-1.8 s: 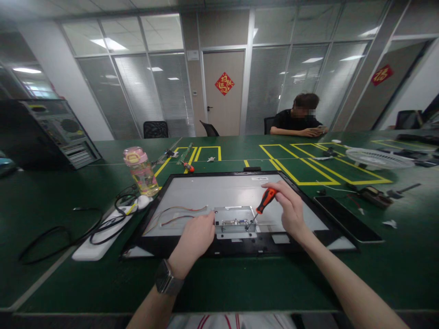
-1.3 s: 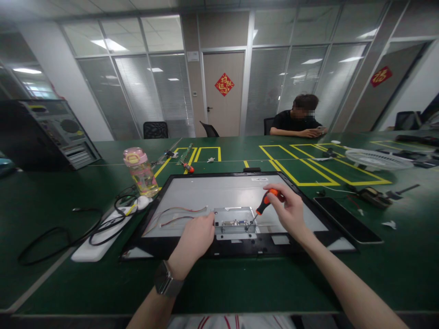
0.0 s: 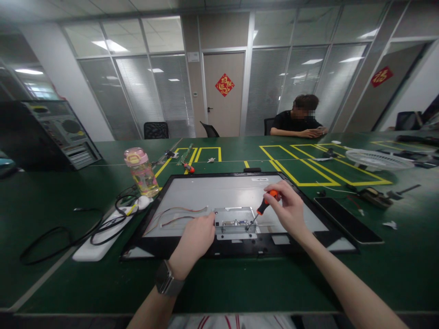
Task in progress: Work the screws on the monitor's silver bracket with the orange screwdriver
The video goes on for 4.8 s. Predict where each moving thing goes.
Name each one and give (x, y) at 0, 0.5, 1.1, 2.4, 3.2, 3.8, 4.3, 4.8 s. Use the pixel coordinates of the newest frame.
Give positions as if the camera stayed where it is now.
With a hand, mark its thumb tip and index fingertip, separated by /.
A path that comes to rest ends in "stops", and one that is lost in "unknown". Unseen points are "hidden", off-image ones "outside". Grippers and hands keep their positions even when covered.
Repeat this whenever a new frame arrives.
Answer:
right hand: (265, 193)/(263, 192) (266, 193)/(262, 190) (263, 193)/(261, 190) (278, 194)/(268, 202) (266, 191)/(265, 187) (268, 193)/(267, 194) (269, 192)/(263, 194) (267, 194)/(262, 194)

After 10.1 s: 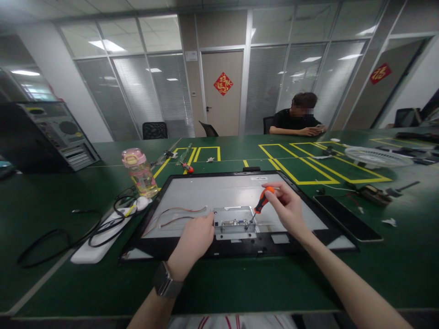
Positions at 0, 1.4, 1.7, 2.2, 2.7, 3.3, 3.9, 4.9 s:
right hand: (266, 191)/(264, 190) (262, 195)/(269, 197) (269, 194)/(263, 187) (269, 191)/(263, 188) (267, 191)/(260, 184) (262, 193)/(266, 191) (262, 193)/(271, 196) (265, 194)/(264, 196)

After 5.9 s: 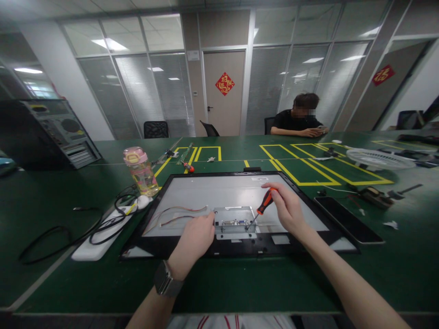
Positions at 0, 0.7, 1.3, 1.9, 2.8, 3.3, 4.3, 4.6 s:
right hand: (272, 192)/(263, 190) (270, 193)/(263, 194) (267, 194)/(262, 187) (267, 195)/(263, 191) (265, 192)/(258, 182) stops

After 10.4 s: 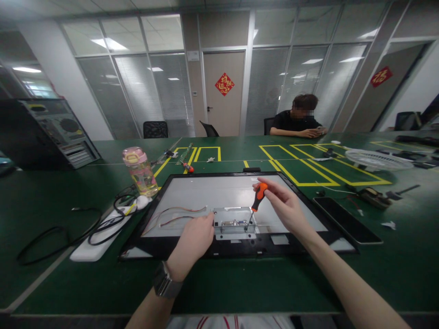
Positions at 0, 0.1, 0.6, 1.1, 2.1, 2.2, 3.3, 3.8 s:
right hand: (265, 191)/(259, 180) (267, 192)/(259, 183) (267, 194)/(261, 188) (267, 195)/(261, 191) (267, 192)/(261, 186) (268, 192)/(260, 184) stops

